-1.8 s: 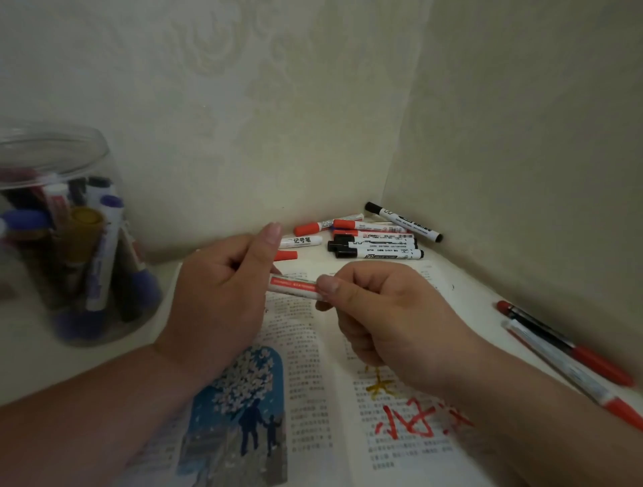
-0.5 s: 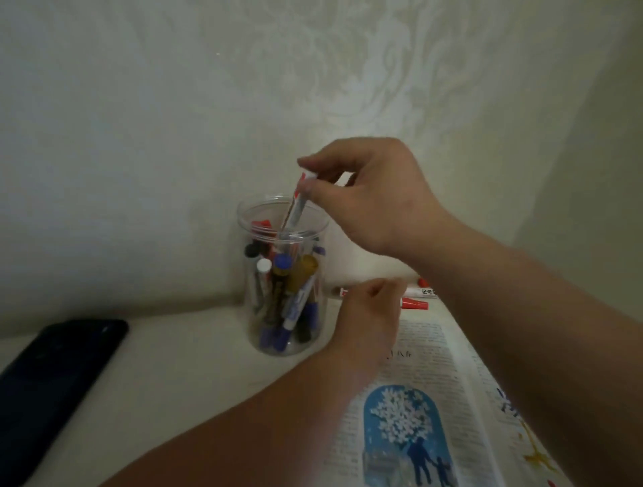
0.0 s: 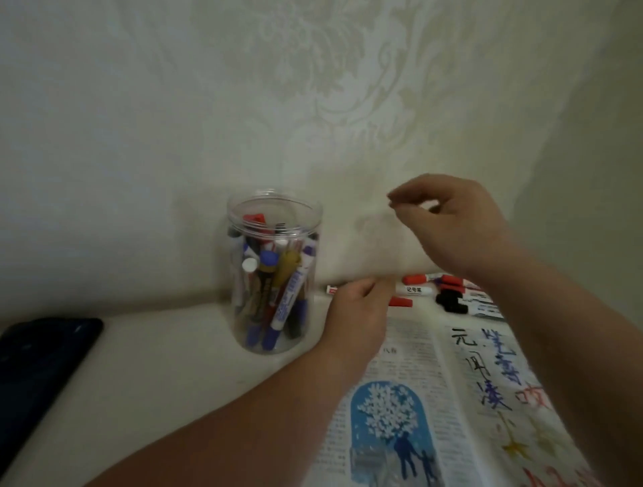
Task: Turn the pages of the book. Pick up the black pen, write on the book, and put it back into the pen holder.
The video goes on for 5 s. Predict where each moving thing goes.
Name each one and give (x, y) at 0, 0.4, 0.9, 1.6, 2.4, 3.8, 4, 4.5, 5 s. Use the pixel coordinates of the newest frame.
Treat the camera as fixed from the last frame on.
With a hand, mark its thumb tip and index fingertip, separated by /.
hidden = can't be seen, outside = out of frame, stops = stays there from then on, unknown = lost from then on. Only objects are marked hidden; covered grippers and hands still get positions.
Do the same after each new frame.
book page with colorful handwriting: (507, 402) (507, 402) (507, 402) (507, 402) (611, 432) (434, 434) (447, 438) stops
black marker with white barrel: (476, 311) (476, 311) (492, 326) (518, 344) (563, 303) (479, 376) (478, 354) (465, 321) (480, 336)
left hand: (391, 279)/(405, 314) (448, 318)/(416, 345) (480, 394)/(474, 349) (495, 444)/(469, 345) (453, 307)/(447, 320) (501, 382)/(482, 331) (487, 348)/(473, 355) (475, 337)/(470, 323) (486, 353)/(481, 365)
right hand: (399, 202)/(383, 193) (527, 324)/(499, 312) (518, 342)/(521, 326) (509, 353)/(521, 329) (574, 317)/(529, 317) (498, 388)/(499, 390) (507, 365)/(491, 337) (505, 331)/(470, 320) (488, 338)/(486, 342)

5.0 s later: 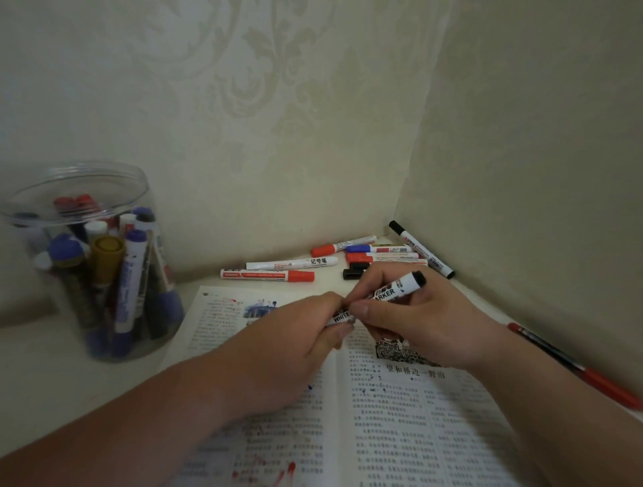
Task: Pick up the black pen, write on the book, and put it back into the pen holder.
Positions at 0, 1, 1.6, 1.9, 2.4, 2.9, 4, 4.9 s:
black marker with white barrel: (374, 298) (438, 255) (402, 277) (394, 281) (393, 286) (388, 300) (407, 278) (404, 286)
left hand: (355, 316)/(354, 329) (382, 424)/(367, 320) (377, 399)/(346, 308) (376, 399)/(346, 314) (368, 371)/(344, 309) (378, 391)/(347, 319) (378, 393)/(346, 312) (377, 393)/(347, 313)
right hand: (354, 301)/(354, 305) (406, 261)/(397, 262) (370, 285)/(371, 290) (363, 295)/(362, 298) (359, 301)/(363, 307) (358, 322)/(361, 326) (375, 298)/(380, 304) (370, 310)/(374, 313)

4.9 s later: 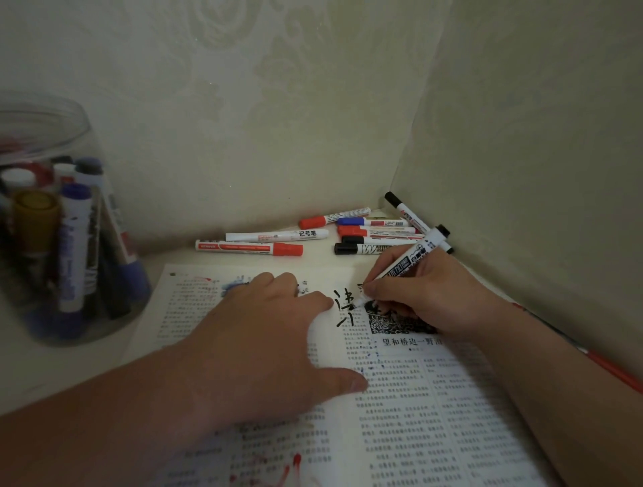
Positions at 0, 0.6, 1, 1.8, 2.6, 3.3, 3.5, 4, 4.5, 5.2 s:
black marker with white barrel: (404, 262) (404, 264) (413, 254) (386, 275) (337, 278) (318, 290) (321, 250) (338, 242) outside hidden
left hand: (374, 381)/(340, 291) (375, 380)/(340, 291) (381, 379)/(345, 261) (347, 309)/(370, 245) (289, 210)/(290, 273) (290, 233)/(268, 306) (281, 212)/(270, 281) (269, 213)/(299, 267) (263, 219)/(254, 256) (273, 228)/(262, 265)
right hand: (365, 287)/(370, 291) (364, 292)/(372, 297) (370, 284)/(376, 283) (379, 276)/(349, 279) (351, 286)/(355, 284) (333, 291)/(371, 298) (359, 248)/(369, 243) (400, 210)/(417, 204) outside (169, 12)/(170, 49)

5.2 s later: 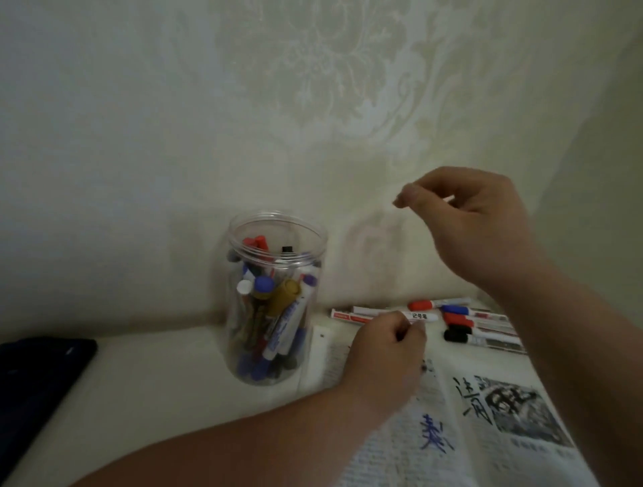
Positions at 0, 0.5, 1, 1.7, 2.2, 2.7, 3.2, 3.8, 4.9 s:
black marker with white barrel: (484, 340) (478, 341) (468, 371) (509, 370) outside (622, 354) (635, 380) (615, 381) (625, 386)
left hand: (420, 318)/(413, 348) (437, 339)/(416, 358) (483, 376)/(478, 336) (523, 394)/(509, 399) outside/(508, 383) outside/(468, 371) outside/(469, 368) outside/(471, 369) outside/(469, 369)
right hand: (407, 185)/(399, 203) (505, 345)/(485, 333) (489, 378)/(475, 367) (538, 375)/(516, 378) (634, 333)/outside (578, 371)/(596, 371) (587, 385)/(594, 384) (577, 392)/(583, 398) (589, 410)/(601, 412)

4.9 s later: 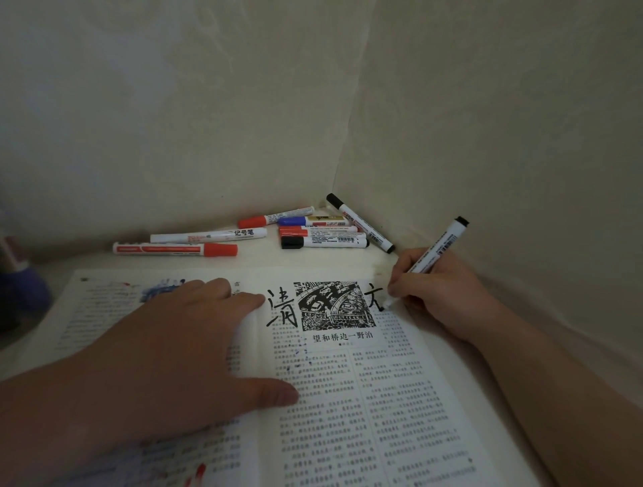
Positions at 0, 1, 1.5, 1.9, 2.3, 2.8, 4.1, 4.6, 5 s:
black marker with white barrel: (427, 259) (430, 255) (444, 246) (356, 294) (348, 292) (348, 297) (370, 274) (350, 293) (339, 291)
left hand: (305, 397)/(270, 276) (306, 399)/(273, 276) (307, 395)/(272, 276) (302, 394)/(272, 282) (302, 393)/(273, 285) (302, 394)/(272, 284) (278, 317)/(293, 239) (294, 314)/(293, 290) (288, 302)/(290, 308)
right hand: (389, 286)/(395, 286) (392, 283)/(400, 281) (394, 263)/(407, 264) (302, 298)/(301, 296) (303, 301)/(310, 308) (307, 311)/(313, 319) (325, 290)/(328, 278) (318, 315)/(305, 288) (316, 313)/(298, 267)

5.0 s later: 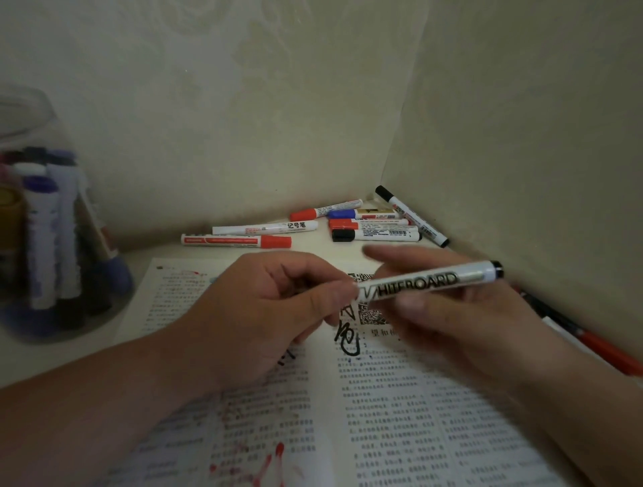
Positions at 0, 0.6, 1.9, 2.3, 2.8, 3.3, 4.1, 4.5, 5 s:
black marker with white barrel: (414, 284) (355, 303) outside hidden hidden hidden hidden hidden hidden
black marker with white barrel: (376, 234) (376, 234) hidden hidden (361, 233) (342, 244) (420, 270) (422, 279) (408, 288)
left hand: (363, 293)/(359, 300) (297, 226)/(296, 288) (249, 219)/(244, 241) (257, 227)/(255, 230) (269, 232)/(272, 247) (328, 266)/(322, 221) (377, 312)/(381, 285) (301, 271)/(327, 242) (344, 297)/(357, 267)
right hand: (395, 306)/(368, 259) (364, 299)/(364, 309) outside outside (393, 223)/(378, 223) (347, 249)/(335, 241) (383, 275)/(389, 283) (380, 307)/(374, 300) (363, 309)/(371, 315)

